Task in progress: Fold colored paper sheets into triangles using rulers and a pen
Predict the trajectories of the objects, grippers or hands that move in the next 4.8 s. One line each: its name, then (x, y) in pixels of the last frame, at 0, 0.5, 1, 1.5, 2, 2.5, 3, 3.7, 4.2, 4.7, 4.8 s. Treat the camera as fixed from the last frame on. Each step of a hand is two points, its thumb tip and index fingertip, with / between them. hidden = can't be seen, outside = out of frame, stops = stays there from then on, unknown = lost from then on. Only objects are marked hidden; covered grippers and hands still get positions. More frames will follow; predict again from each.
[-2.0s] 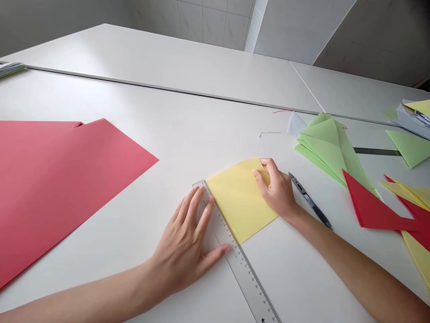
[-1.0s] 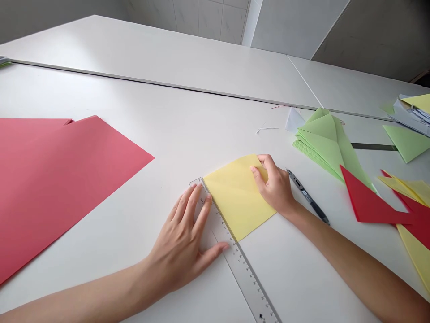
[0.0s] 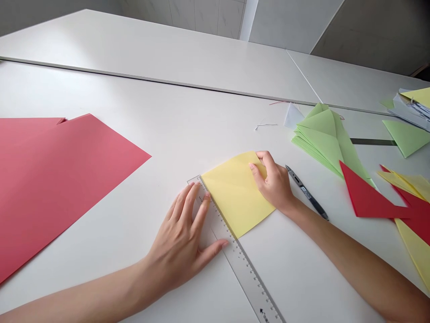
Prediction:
yellow paper sheet: (238, 191) (239, 188) (239, 187) (238, 186) (238, 183) (238, 184) (238, 183) (238, 187) (238, 197) (231, 209) (231, 211)
right hand: (253, 164)/(253, 163) (254, 164)/(255, 163) (254, 163)/(256, 162) (256, 163)/(256, 160) (257, 163)/(256, 159) (258, 163)/(256, 159) (257, 162)/(256, 158) (255, 163)/(255, 160) (247, 171)/(240, 165) (260, 201)/(224, 193) (258, 203)/(223, 197)

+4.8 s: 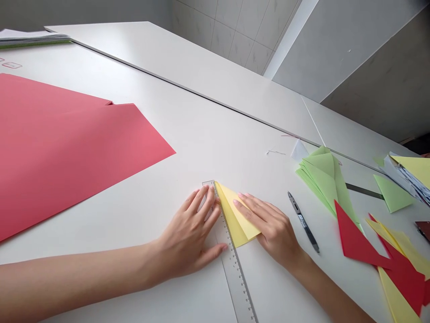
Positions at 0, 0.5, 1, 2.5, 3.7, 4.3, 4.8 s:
left hand: (227, 245)/(221, 206) (227, 244)/(220, 207) (228, 242)/(221, 205) (231, 244)/(226, 192) (229, 246)/(226, 200) stops
right hand: (264, 217)/(235, 203) (259, 225)/(230, 209) (259, 230)/(230, 210) (268, 217)/(243, 196) (260, 226)/(227, 209) (258, 227)/(227, 209) (255, 227)/(227, 209)

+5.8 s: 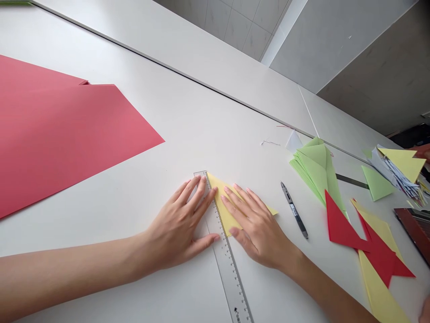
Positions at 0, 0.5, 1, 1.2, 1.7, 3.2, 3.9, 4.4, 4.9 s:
right hand: (225, 233)/(221, 198) (217, 208)/(215, 181) (204, 196)/(206, 171) (203, 193)/(206, 167) (204, 202)/(207, 174) (241, 202)/(232, 182) (237, 203)/(229, 184) (237, 205)/(222, 186) (229, 190)/(213, 173)

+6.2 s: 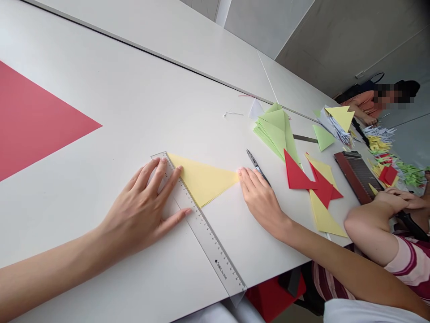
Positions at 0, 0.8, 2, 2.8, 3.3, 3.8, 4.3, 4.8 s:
yellow paper sheet: (203, 179) (204, 179) (205, 179) (206, 178) (202, 194) (206, 197) (208, 188) (222, 196)
left hand: (190, 209)/(183, 169) (189, 209)/(181, 168) (188, 210)/(180, 168) (184, 215)/(174, 171) (175, 177)/(173, 175) (173, 175)/(174, 190) (178, 185)/(169, 208) (175, 224)/(173, 234)
right hand: (251, 188)/(237, 172) (218, 202)/(207, 182) (242, 181)/(238, 172) (240, 173)/(236, 173) (244, 176)/(238, 173) (252, 175)/(248, 168) (237, 182)/(229, 190) (235, 175)/(239, 184)

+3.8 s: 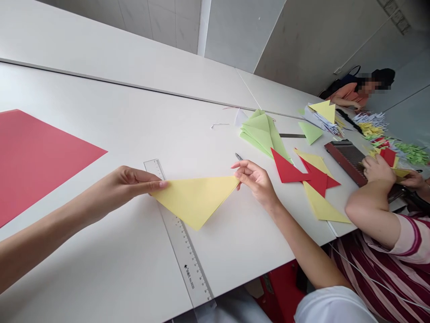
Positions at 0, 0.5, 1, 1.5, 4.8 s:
yellow paper sheet: (198, 197) (200, 190) (216, 197) (217, 195) (208, 208)
clear plastic ruler: (175, 228) (175, 228) (175, 228) (172, 242) (230, 209)
left hand: (167, 181)/(171, 196) (172, 190)/(168, 213) (173, 223)/(174, 235) (182, 318)/(201, 253) (190, 217)/(201, 188)
right hand: (236, 173)/(234, 169) (224, 181)/(220, 191) (225, 177)/(230, 185) (237, 178)/(233, 179) (260, 226)/(251, 211)

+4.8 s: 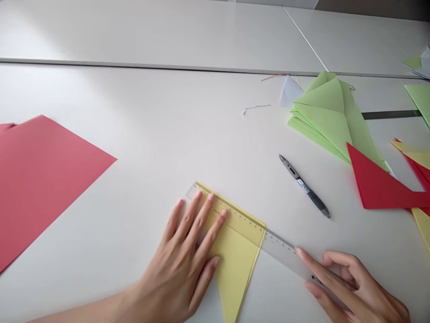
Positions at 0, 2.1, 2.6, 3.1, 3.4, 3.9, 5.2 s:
yellow paper sheet: (234, 247) (235, 240) (238, 244) (215, 224) (210, 219) (211, 217) (216, 219)
clear plastic ruler: (267, 240) (285, 202) stops
left hand: (210, 253)/(224, 215) (222, 253)/(227, 210) (230, 262)/(228, 211) (201, 231)/(213, 199) (193, 224)/(210, 198) (192, 224)/(210, 199) (193, 230)/(212, 199)

